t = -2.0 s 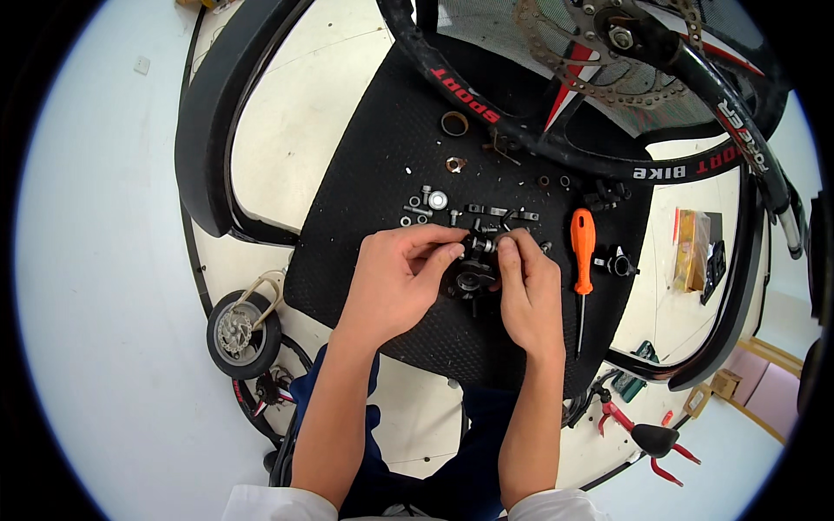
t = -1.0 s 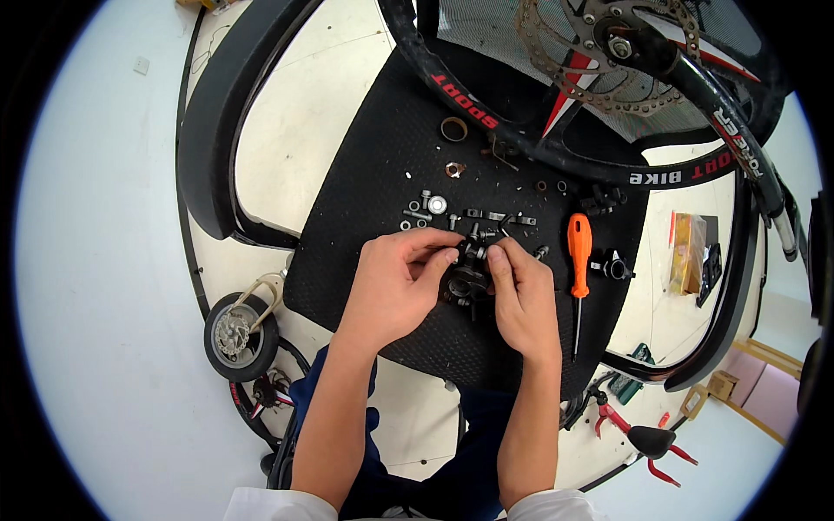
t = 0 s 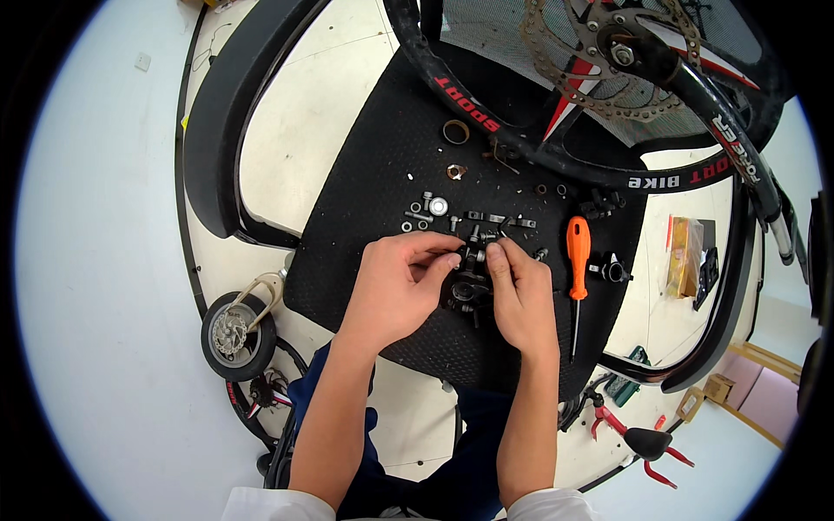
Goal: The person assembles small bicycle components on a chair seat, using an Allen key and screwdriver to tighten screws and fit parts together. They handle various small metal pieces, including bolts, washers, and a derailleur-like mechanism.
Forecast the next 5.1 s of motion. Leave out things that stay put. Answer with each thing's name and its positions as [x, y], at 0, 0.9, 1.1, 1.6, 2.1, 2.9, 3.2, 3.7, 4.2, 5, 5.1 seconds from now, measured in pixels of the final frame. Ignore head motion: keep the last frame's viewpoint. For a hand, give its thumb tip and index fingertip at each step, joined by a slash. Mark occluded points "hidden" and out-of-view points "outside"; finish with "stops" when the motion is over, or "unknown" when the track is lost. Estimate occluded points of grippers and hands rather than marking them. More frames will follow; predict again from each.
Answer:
black disc brake caliper: [467, 281] [467, 281] [468, 283] [399, 255] [427, 286] [435, 285] [421, 276] [438, 282] [449, 289] [449, 304] [448, 304]
large black Allen key: [477, 317] [477, 317] [477, 317] [477, 317] [477, 317] [477, 317] [477, 317] [541, 268] [504, 262] [499, 284] [499, 284]
small thin Allen key: [504, 231] [504, 231] [504, 231] [515, 239] [529, 254] [484, 250] [549, 248] stops
left hand: [449, 262]/[456, 246] [477, 270]/[463, 252] [472, 265]/[457, 252] [388, 210]/[415, 215] [435, 238]/[457, 241] [439, 238]/[465, 243] [424, 229]/[449, 236] [443, 247]/[462, 239] [455, 255]/[475, 250] [464, 271]/[479, 274] [467, 273]/[483, 276]
right hand: [490, 253]/[492, 261] [540, 251]/[543, 257] [579, 251]/[587, 249] [509, 254]/[521, 245] [515, 255]/[497, 258] [492, 258]/[492, 248] [516, 280]/[526, 258] [524, 272]/[528, 269] [506, 269]/[507, 268] [499, 303]/[508, 295] [498, 306]/[508, 298]

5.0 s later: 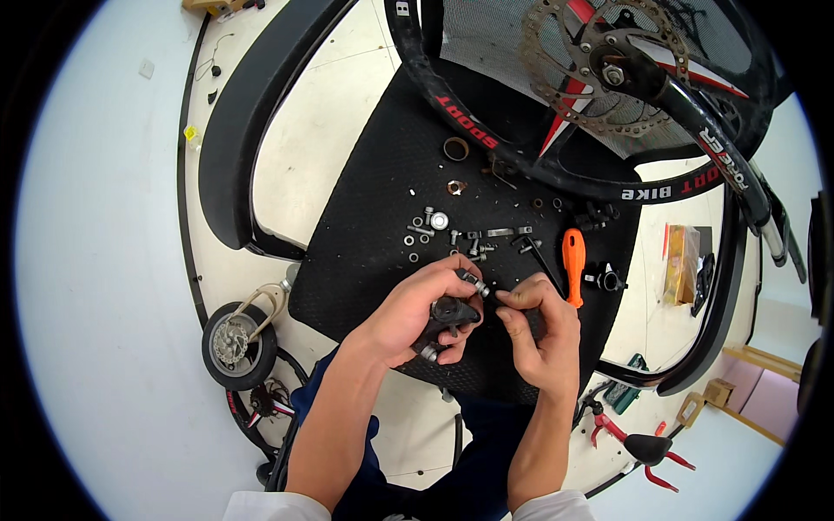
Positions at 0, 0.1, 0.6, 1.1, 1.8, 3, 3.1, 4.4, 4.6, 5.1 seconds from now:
black disc brake caliper: [450, 314] [448, 314] [456, 312] [459, 288] [476, 321] [483, 330] [482, 330] [465, 285] [458, 274] [449, 292]
large black Allen key: [496, 294] [497, 295] [504, 302] [507, 270] [603, 262] [587, 303] [582, 310] [501, 327] [475, 301] [498, 309]
left hand: [464, 282]/[478, 285] [466, 284]/[481, 287] [493, 286]/[495, 291] [491, 278]/[493, 273] [489, 287]/[505, 292] [496, 299]/[504, 310] [496, 299]/[503, 311] [483, 253]/[484, 255] [469, 245]/[470, 244] [449, 244]/[472, 260]
right hand: [497, 313]/[505, 305] [496, 316]/[505, 308] [497, 309]/[512, 301] [531, 257]/[488, 273] [605, 246]/[585, 275] [551, 292]/[536, 322] [546, 299]/[533, 326] [486, 325]/[496, 275] [477, 299]/[490, 278] [502, 295]/[503, 282]

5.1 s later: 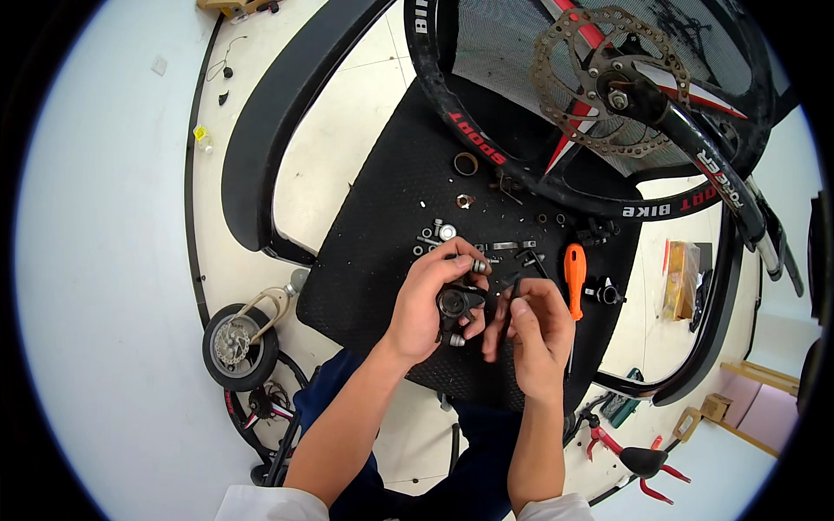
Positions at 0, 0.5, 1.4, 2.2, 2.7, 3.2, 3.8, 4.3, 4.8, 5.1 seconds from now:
black disc brake caliper: [457, 301] [457, 300] [459, 277] [461, 313] [463, 467] outside outside outside outside outside
large black Allen key: [507, 317] [511, 290] [486, 337] [535, 312] [640, 415] hidden outside outside outside outside
left hand: [460, 255]/[480, 272] [458, 254]/[479, 269] [484, 275]/[477, 272] [474, 272]/[488, 290] [486, 441]/[499, 447] outside outside outside outside outside
right hand: [507, 306]/[509, 294] [510, 298]/[515, 299] [512, 316]/[509, 304] [532, 311]/[534, 302] [651, 409]/[623, 430] unknown

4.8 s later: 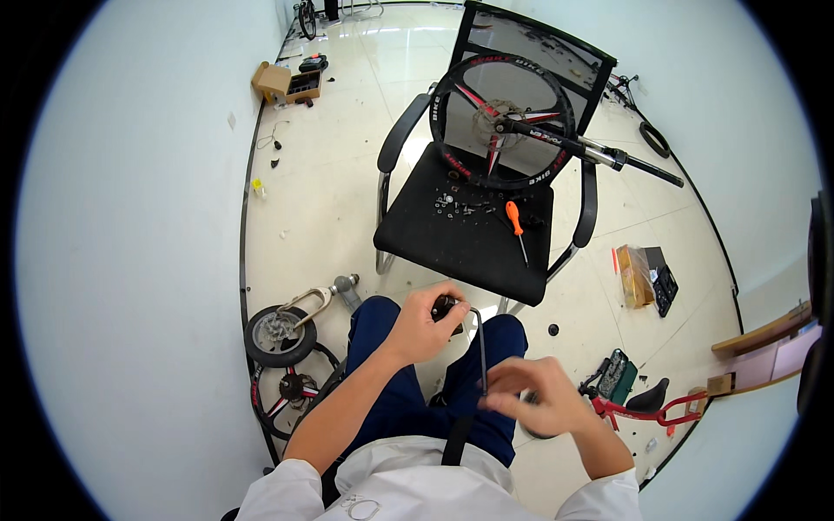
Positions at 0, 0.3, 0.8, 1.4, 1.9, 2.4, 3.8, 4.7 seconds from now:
black disc brake caliper: [446, 310] [457, 323] [426, 305] [450, 325] [418, 274] [441, 313] [435, 335] [414, 321]
large black Allen key: [482, 349] [487, 343] [465, 308] [514, 293] [452, 303] [498, 304] hidden [441, 295]
left hand: [467, 306]/[462, 309] [478, 318]/[475, 326] [441, 273]/[437, 290] [476, 321]/[466, 331] [441, 272]/[432, 274] [459, 324]/[457, 316] [452, 302]/[458, 311] [405, 290]/[426, 298]
right hand: [492, 385]/[492, 383] [483, 386]/[470, 373] [469, 327]/[469, 338] [518, 261]/[532, 244] [427, 346]/[438, 354] [517, 266]/[524, 276] [428, 298]/[426, 300] [455, 224]/[451, 256]

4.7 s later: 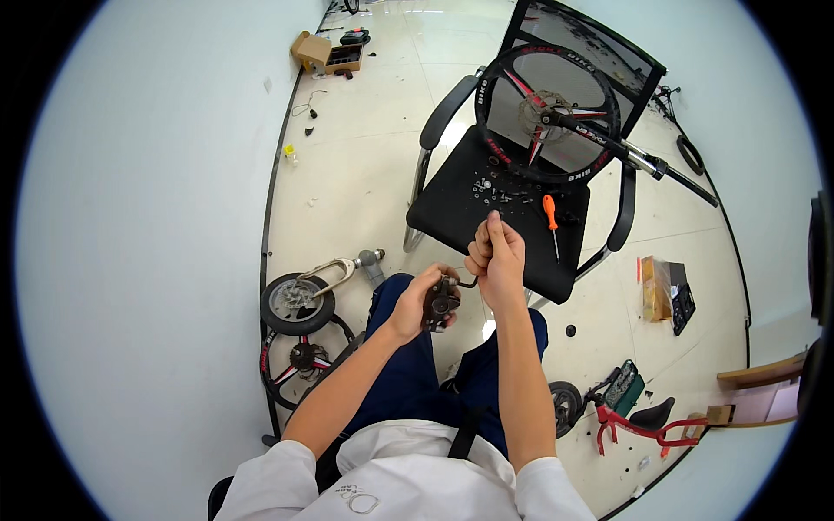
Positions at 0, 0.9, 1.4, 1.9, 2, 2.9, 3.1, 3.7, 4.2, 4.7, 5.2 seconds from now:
black disc brake caliper: [440, 303] [457, 309] [459, 303] [460, 309] [458, 305] [449, 312] [455, 301] [512, 256] [505, 214] [501, 223] [503, 221]
large black Allen key: [473, 280] [484, 277] [490, 277] [497, 280] [497, 281] [517, 316] [526, 322] hidden hidden hidden hidden
left hand: [435, 271]/[455, 281] [479, 302]/[478, 302] [476, 298]/[481, 292] [475, 311]/[487, 300] [472, 307]/[484, 296] [453, 287]/[474, 293] [447, 281]/[467, 269] [484, 245]/[497, 235] [488, 212]/[494, 196] [490, 221]/[495, 210] [494, 217]/[493, 213]
right hand: [495, 210]/[488, 241] [493, 188]/[504, 227] [503, 193]/[516, 224] [525, 183]/[531, 233] [523, 184]/[535, 232] [567, 231]/[562, 266] [520, 255]/[519, 267] [534, 268]/[539, 257] [516, 222]/[524, 216] [519, 238]/[523, 229] [515, 230]/[520, 224]

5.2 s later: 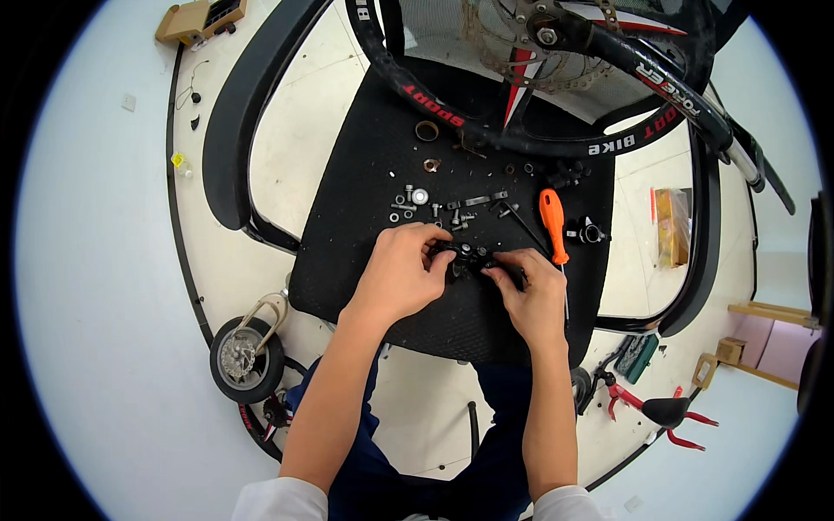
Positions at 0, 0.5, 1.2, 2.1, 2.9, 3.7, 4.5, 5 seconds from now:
black disc brake caliper: [467, 258] [468, 258] [449, 267] [425, 272] [453, 303] [466, 288] [452, 222] [462, 216]
large black Allen key: hidden hidden hidden [532, 300] [503, 281] stops
small thin Allen key: [525, 227] [525, 227] [525, 227] [525, 227] [505, 211] [492, 223] hidden hidden
left hand: [449, 257]/[446, 241] [443, 250]/[445, 235] [434, 283]/[445, 261] [411, 280]/[415, 261] [464, 311]/[468, 293] [469, 293]/[471, 279] [408, 217]/[424, 201] [439, 224]/[431, 186]
right hand: [492, 270]/[501, 257] [501, 275]/[505, 262] [462, 279]/[464, 268] [463, 238]/[465, 224] [505, 222]/[520, 207] [507, 229]/[513, 218] [501, 218]/[501, 207] [487, 236]/[492, 195]

